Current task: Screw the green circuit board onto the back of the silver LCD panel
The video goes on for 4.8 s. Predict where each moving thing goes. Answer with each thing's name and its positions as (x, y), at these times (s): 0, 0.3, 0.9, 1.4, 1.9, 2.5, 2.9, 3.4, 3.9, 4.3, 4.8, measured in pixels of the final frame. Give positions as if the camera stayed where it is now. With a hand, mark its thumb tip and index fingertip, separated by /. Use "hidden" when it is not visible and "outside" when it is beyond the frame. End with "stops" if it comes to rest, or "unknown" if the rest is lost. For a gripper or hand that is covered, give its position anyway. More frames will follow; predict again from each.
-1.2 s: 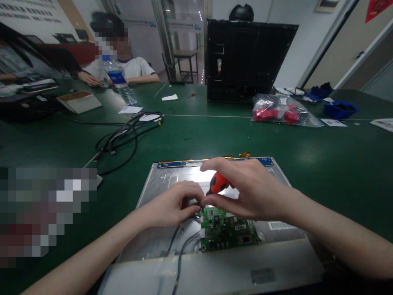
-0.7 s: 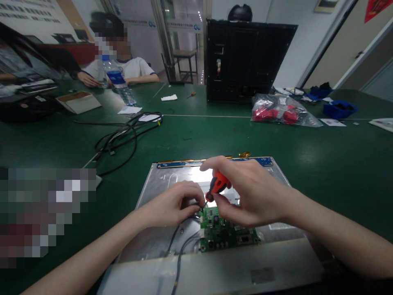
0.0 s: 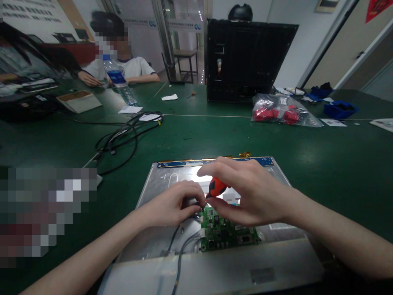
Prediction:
right hand: (213, 203)/(200, 179) (214, 197)/(201, 175) (216, 198)/(203, 173) (215, 196)/(202, 170) (214, 196)/(202, 173) (215, 197)/(202, 174) (212, 196)/(203, 174) (209, 197)/(202, 172) (219, 198)/(201, 175) stops

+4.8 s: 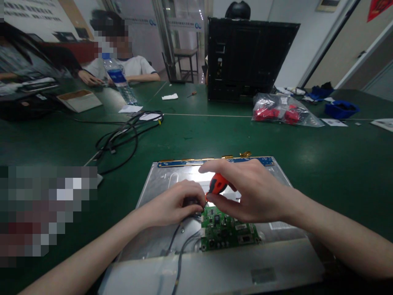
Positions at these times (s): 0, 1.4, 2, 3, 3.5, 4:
right hand: (213, 197)/(202, 176) (212, 196)/(206, 177) (209, 204)/(203, 180) (210, 195)/(204, 177) (211, 196)/(205, 179) (211, 203)/(201, 175)

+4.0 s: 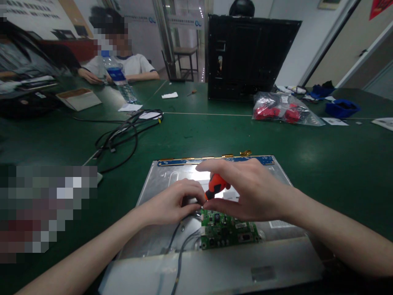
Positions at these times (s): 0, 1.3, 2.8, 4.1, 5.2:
red and black screwdriver: (216, 185) (215, 185) (214, 185) (233, 186) (230, 197)
left hand: (199, 207)/(203, 210) (201, 207)/(203, 209) (201, 207)/(202, 211) (186, 224)/(187, 229) (190, 254)/(207, 255)
right hand: (210, 201)/(201, 173) (213, 196)/(200, 176) (213, 195)/(199, 176) (225, 200)/(213, 173) (222, 208)/(210, 187)

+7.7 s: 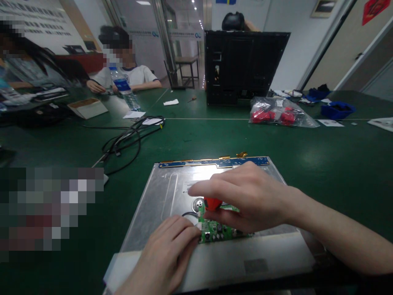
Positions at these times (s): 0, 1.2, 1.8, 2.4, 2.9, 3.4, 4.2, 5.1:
red and black screwdriver: (212, 204) (212, 206) (211, 207) (211, 208) (209, 213) (204, 224) (203, 225) (202, 217)
left hand: (194, 238)/(203, 239) (196, 242)/(201, 248) (195, 242)/(201, 249) (196, 243)/(203, 247) (195, 242)/(201, 238) (198, 241)/(202, 237) (196, 242)/(200, 242) (192, 244)/(201, 241)
right hand: (210, 212)/(194, 200) (210, 214)/(193, 200) (210, 214)/(193, 201) (209, 216)/(193, 202) (206, 233)/(188, 208) (200, 243)/(183, 222) (197, 248)/(181, 219) (203, 238)/(182, 210)

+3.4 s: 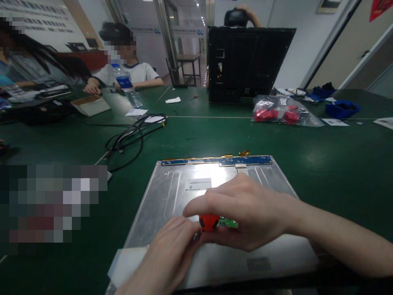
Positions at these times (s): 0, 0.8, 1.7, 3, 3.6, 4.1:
right hand: (205, 241)/(188, 220) (202, 246)/(185, 217) (207, 236)/(186, 208) (211, 228)/(188, 208) (208, 235)/(189, 213) (206, 232)/(190, 211)

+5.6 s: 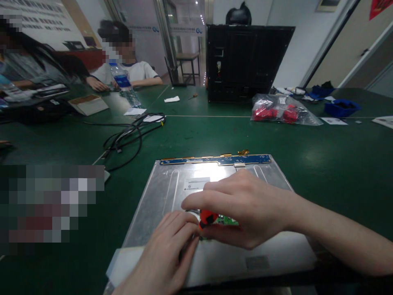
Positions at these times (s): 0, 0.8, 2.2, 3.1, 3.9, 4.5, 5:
right hand: (209, 233)/(186, 213) (217, 232)/(187, 212) (213, 235)/(190, 212) (218, 232)/(191, 215) (218, 231)/(187, 211) (206, 235)/(188, 210) (214, 226)/(188, 210)

